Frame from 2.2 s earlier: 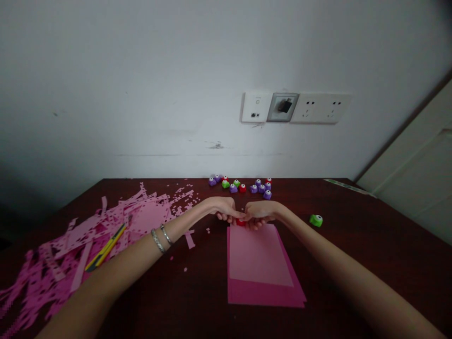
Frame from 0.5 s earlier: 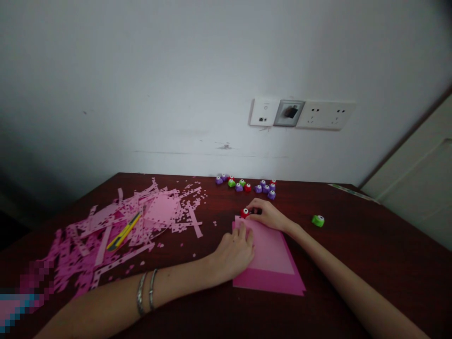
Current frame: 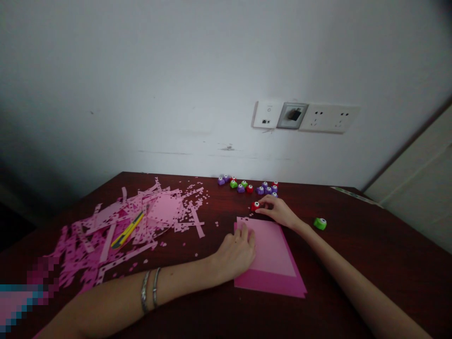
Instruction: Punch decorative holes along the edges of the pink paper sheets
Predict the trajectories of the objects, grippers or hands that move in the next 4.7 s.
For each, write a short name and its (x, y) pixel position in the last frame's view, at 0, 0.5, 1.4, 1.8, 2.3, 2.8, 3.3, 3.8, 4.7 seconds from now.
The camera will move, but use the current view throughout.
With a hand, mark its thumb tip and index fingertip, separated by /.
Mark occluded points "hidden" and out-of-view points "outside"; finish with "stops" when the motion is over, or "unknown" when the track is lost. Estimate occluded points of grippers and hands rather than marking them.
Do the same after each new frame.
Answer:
red craft punch: (255, 206) (274, 195) (328, 234) stops
purple craft punch: (242, 188) (242, 188) (242, 188) (242, 188) (242, 188) (242, 188) (241, 188) (241, 188) (251, 201)
left hand: (251, 245)/(252, 230) (254, 246)/(253, 237) (277, 291)/(273, 260) (279, 295)/(275, 261) (241, 192)/(243, 196) (236, 189)/(238, 193) (236, 188)/(239, 190) (236, 189)/(239, 192) (248, 202)/(251, 199)
right hand: (256, 210)/(257, 206) (276, 201)/(279, 200) (326, 238)/(331, 237) (331, 234)/(337, 237) (269, 198)/(267, 199) (247, 191)/(246, 193) (241, 191)/(245, 191) (239, 191)/(244, 190) (253, 204)/(253, 203)

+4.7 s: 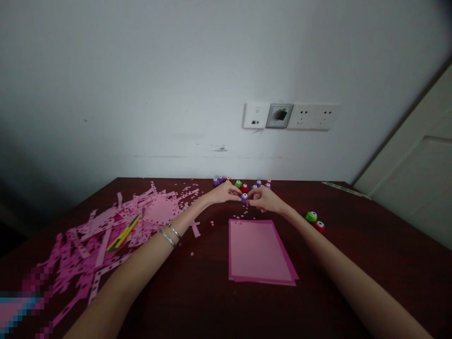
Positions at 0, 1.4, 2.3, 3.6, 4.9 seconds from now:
purple craft punch: (244, 199) (243, 213) stops
light pink paper sheet: (257, 249) (257, 250) (257, 249) (254, 244) (253, 238)
left hand: (242, 201)/(245, 198) (235, 227)/(232, 223) (233, 225)/(232, 224) (231, 219)/(227, 223) (232, 213)/(224, 218)
right hand: (247, 202)/(247, 201) (262, 228)/(257, 224) (262, 228)/(260, 224) (260, 220)/(261, 222) (258, 214)/(263, 217)

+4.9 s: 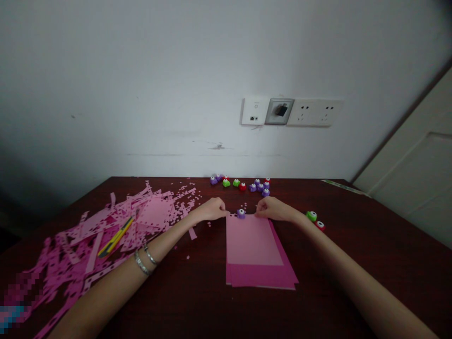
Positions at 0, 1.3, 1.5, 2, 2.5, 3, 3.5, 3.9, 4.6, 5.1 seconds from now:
purple craft punch: (241, 214) (241, 215) (241, 215) (241, 214) (241, 214) (241, 212) (250, 203) (286, 216) (296, 226) (294, 227)
left hand: (229, 213)/(221, 219) (246, 213)/(235, 216) (246, 213)/(236, 217) (249, 214)/(235, 215) (242, 226)/(232, 227) (243, 245)/(250, 231) (241, 246)/(249, 232) (241, 245)/(249, 231) (245, 245)/(253, 234) (238, 190)/(236, 192)
right hand: (256, 214)/(261, 218) (235, 213)/(250, 220) (236, 214)/(249, 219) (241, 212)/(250, 218) (244, 211)/(247, 212) (243, 216)/(239, 212) (252, 207)/(250, 202) (289, 220)/(286, 215) (296, 219)/(293, 215) (256, 195)/(252, 194)

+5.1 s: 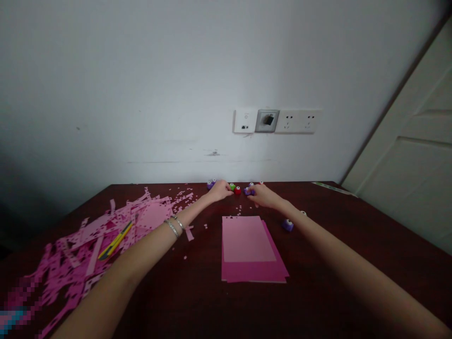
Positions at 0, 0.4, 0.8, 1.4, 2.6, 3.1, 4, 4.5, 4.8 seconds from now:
red craft punch: (237, 190) (237, 190) (238, 190) (237, 191) (237, 210) stops
left hand: (233, 193)/(232, 195) (239, 194)/(236, 194) (239, 193)/(238, 193) (239, 196)/(237, 194) (234, 218)/(231, 212) (228, 225)/(226, 218) (224, 219)/(223, 221) (224, 216)/(222, 218) (224, 214)/(223, 215)
right hand: (250, 197)/(247, 197) (245, 194)/(240, 190) (243, 193)/(238, 190) (240, 194)/(238, 192) (243, 214)/(241, 209) (248, 222)/(248, 217) (252, 216)/(254, 220) (251, 213)/(252, 218) (250, 211)/(252, 215)

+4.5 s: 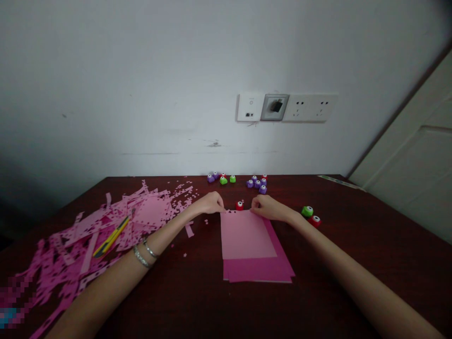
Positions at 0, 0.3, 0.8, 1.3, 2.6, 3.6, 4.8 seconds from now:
left hand: (225, 212)/(223, 213) (225, 209)/(223, 210) (225, 202)/(221, 205) (243, 195)/(232, 203) (243, 202)/(231, 206) (249, 246)/(253, 232) (243, 237)/(241, 224)
right hand: (253, 209)/(255, 213) (253, 206)/(254, 210) (251, 201)/(254, 205) (236, 201)/(249, 209) (236, 203)/(248, 208) (241, 208)/(239, 204) (243, 211)/(238, 203)

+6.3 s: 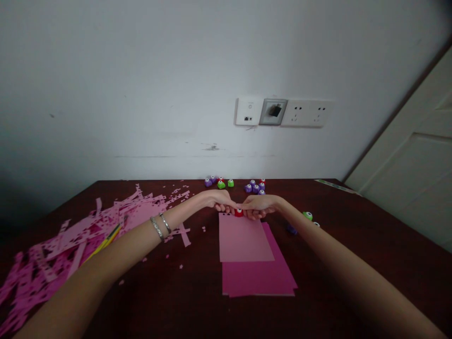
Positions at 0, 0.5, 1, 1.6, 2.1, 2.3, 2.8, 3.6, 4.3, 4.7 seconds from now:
left hand: (244, 209)/(235, 215) (243, 212)/(234, 216) (236, 213)/(235, 216) (238, 213)/(234, 215) (240, 211)/(235, 213) (248, 245)/(242, 226) stops
right hand: (236, 207)/(248, 218) (237, 205)/(250, 217) (235, 208)/(248, 217) (236, 209)/(249, 215) (244, 217)/(239, 209) (241, 215)/(237, 210) (242, 215)/(238, 210) stops

